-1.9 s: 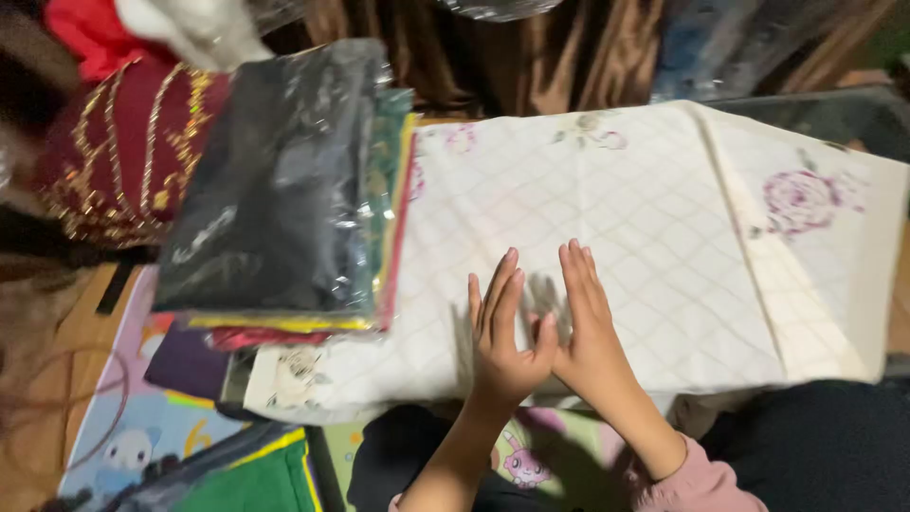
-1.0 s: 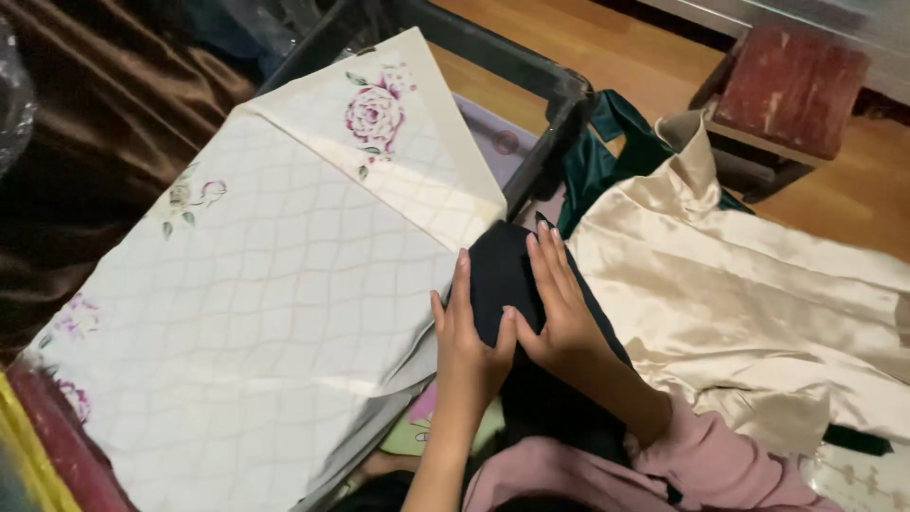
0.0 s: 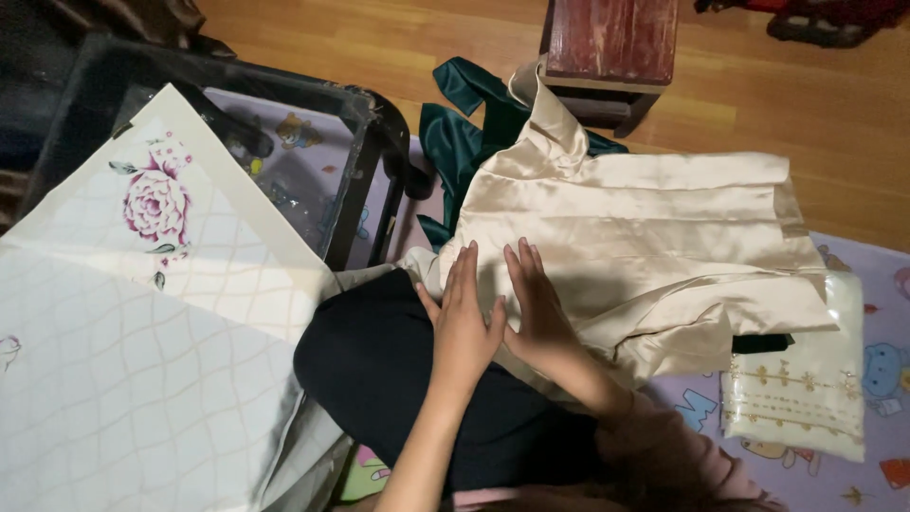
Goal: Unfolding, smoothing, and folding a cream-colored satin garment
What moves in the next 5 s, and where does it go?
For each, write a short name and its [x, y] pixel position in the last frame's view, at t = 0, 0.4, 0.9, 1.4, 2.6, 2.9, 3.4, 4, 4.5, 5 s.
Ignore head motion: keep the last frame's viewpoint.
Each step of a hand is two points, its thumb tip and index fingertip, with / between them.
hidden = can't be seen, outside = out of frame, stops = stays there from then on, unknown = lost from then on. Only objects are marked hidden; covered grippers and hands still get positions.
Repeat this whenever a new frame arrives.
cream satin garment: [633, 242] [633, 242] [660, 247] [634, 237] [553, 221] [515, 227] [460, 272] [375, 317] [118, 399] outside
left hand: [502, 302]/[472, 243] [541, 304]/[542, 251] [529, 322]/[521, 279] [499, 303]/[498, 269] [478, 241]/[484, 226] [480, 300]/[484, 284] [251, 343]/[214, 294] [248, 261]/[230, 233] [227, 404]/[127, 369] outside
right hand: [499, 312]/[505, 245] [544, 307]/[547, 244] [543, 352]/[559, 297] [527, 313]/[536, 315] [482, 298]/[531, 226] [482, 292]/[572, 201] [354, 362]/[368, 308] [181, 421]/[129, 448] outside outside

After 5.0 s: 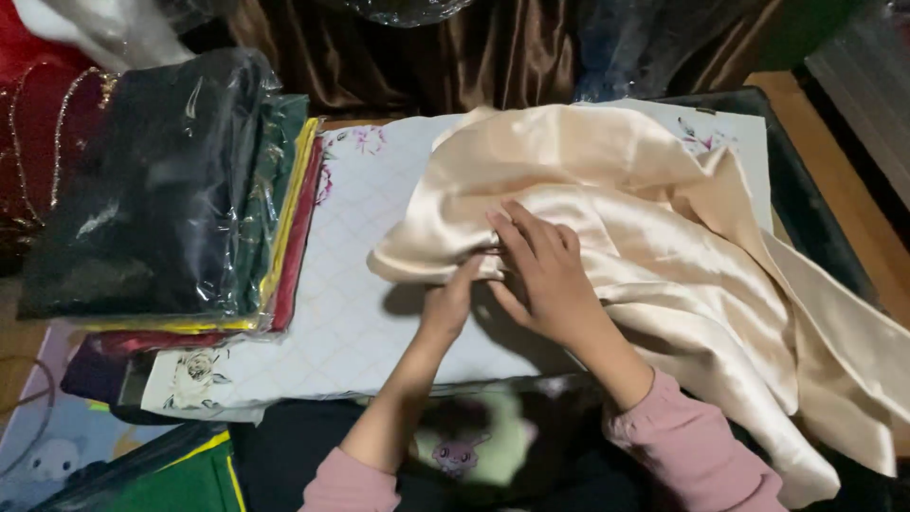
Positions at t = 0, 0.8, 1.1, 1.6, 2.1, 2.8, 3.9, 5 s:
cream satin garment: [633, 242] [611, 230] [586, 172] [562, 205] [579, 201] [568, 199] [568, 201] [560, 190]
left hand: [473, 263]/[477, 261] [444, 242]/[458, 235] [396, 203]/[409, 168] [448, 264]/[405, 283] [548, 262]/[557, 234] [466, 224]/[462, 200] [403, 203]/[357, 187] [535, 274]/[541, 253]
right hand: [492, 286]/[495, 213] [732, 304]/[721, 278] [762, 164]/[760, 134] [632, 236]/[656, 226] [737, 203]/[707, 197] [584, 255]/[647, 211] [530, 249]/[553, 210] [630, 258]/[633, 233]

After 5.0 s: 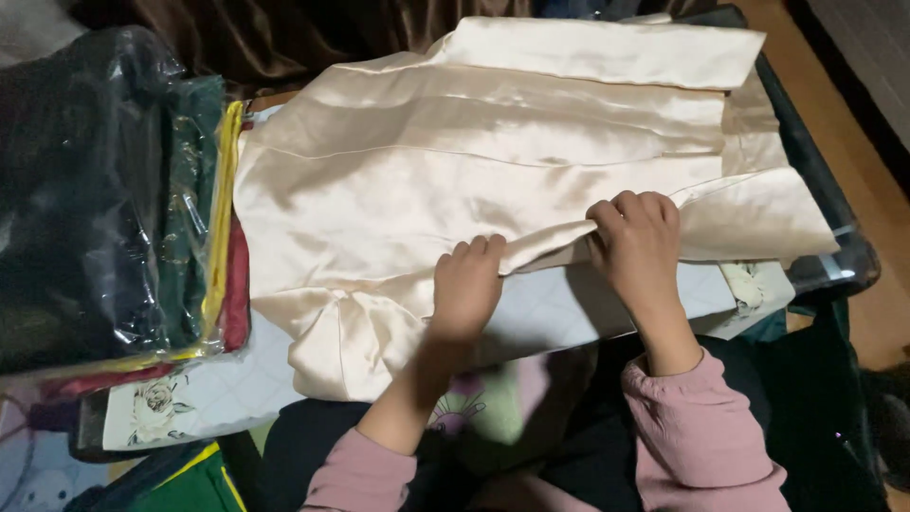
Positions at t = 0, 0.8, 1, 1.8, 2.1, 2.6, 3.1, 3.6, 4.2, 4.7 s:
cream satin garment: [512, 178] [532, 188] [535, 187] [553, 206] [549, 206] [560, 204] [561, 205] [558, 207] [568, 217] [561, 225]
left hand: [494, 271]/[499, 248] [503, 286]/[547, 257] [504, 307]/[567, 289] [591, 349]/[585, 298] [644, 247]/[648, 211] [672, 190]/[674, 182] [678, 210]/[671, 203] [663, 286]/[662, 244] [693, 336]/[702, 313] [702, 334]/[712, 302]
right hand: [593, 244]/[593, 218] [701, 229]/[680, 241] [689, 234]/[661, 246] [813, 245]/[896, 214] [705, 249]/[741, 219] [715, 259]/[764, 223] [732, 256]/[738, 242] [777, 262]/[808, 247] [779, 274]/[829, 242] [743, 266]/[773, 223]

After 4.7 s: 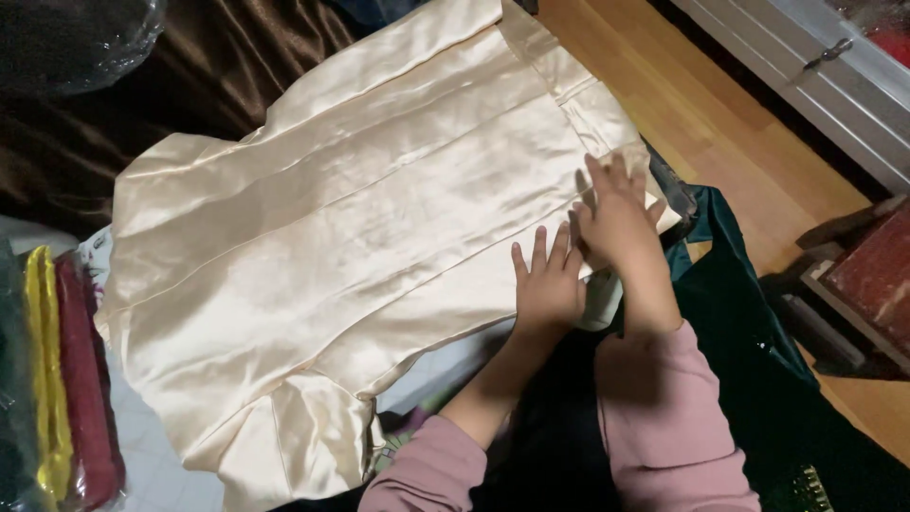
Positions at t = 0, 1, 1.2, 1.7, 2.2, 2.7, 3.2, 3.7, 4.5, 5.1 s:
left hand: [580, 280]/[578, 247] [492, 311]/[471, 266] [487, 273]/[461, 245] [488, 253]/[475, 262] [493, 225]/[489, 202] [507, 229]/[498, 191] [508, 207]/[499, 168] [509, 206]/[499, 166] [419, 234]/[400, 210] [410, 275]/[392, 249]
right hand: [578, 208]/[588, 159] [548, 202]/[553, 174] [516, 196]/[524, 174] [493, 204]/[499, 186] [484, 192]/[479, 168] [566, 164]/[572, 136] [513, 181]/[508, 153] [551, 164]/[573, 134] [582, 174]/[604, 145] [477, 234]/[476, 203]

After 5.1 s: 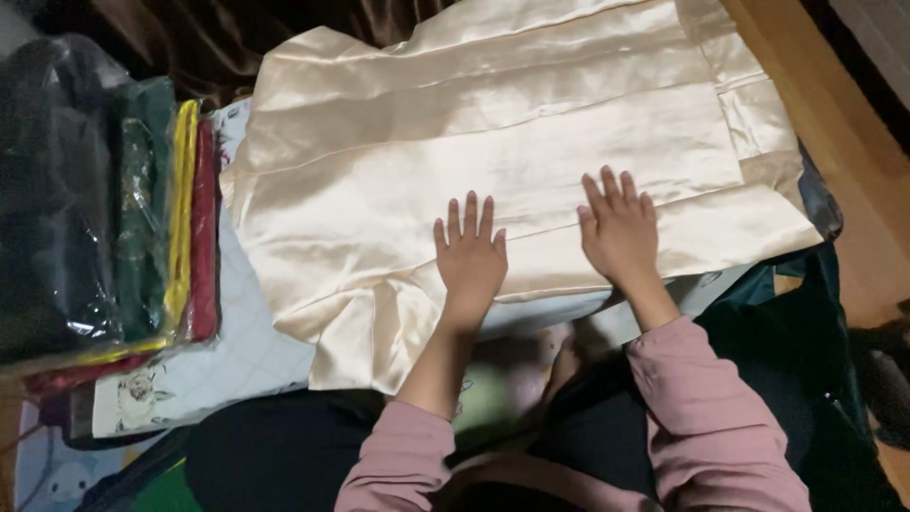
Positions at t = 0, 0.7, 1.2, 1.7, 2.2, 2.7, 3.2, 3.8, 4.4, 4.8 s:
cream satin garment: [505, 164] [505, 164] [505, 164] [505, 164] [505, 164] [505, 164] [389, 196] [405, 188] [398, 193] [407, 187]
left hand: [504, 231]/[490, 202] [475, 260]/[454, 228] [401, 248]/[390, 227] [381, 238]/[360, 209] [320, 242]/[295, 211] [306, 269]/[289, 247] [305, 351]/[320, 306] [324, 294]/[335, 276] [319, 269]/[315, 254] [304, 269]/[305, 259]
right hand: [581, 211]/[586, 179] [484, 256]/[478, 221] [480, 210]/[485, 185] [434, 210]/[433, 180] [397, 207]/[408, 168] [387, 240]/[387, 210] [381, 436]/[346, 384] [408, 290]/[400, 268] [373, 285]/[353, 295] [442, 217]/[439, 199]

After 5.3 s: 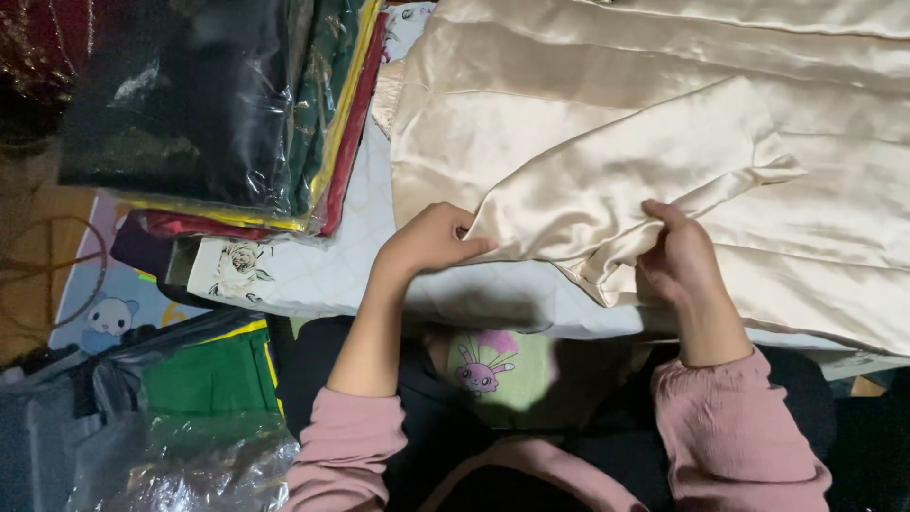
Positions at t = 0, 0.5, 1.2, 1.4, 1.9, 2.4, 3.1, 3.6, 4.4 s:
cream satin garment: [647, 156] [632, 159] [629, 161] [671, 159] stops
left hand: [485, 248]/[473, 247] [464, 279]/[436, 294] [496, 223]/[480, 190] [558, 273]/[555, 235] [558, 311]/[581, 268] [596, 287]/[585, 222] [611, 309]/[576, 246] [581, 310]/[550, 240] [577, 297]/[573, 221]
right hand: [653, 196]/[647, 210] [617, 278]/[635, 334] [545, 242]/[542, 204] [575, 213]/[558, 182] [611, 210]/[611, 180] [580, 233]/[564, 194] [651, 189]/[684, 151] [555, 241]/[538, 212] [575, 240]/[572, 200]

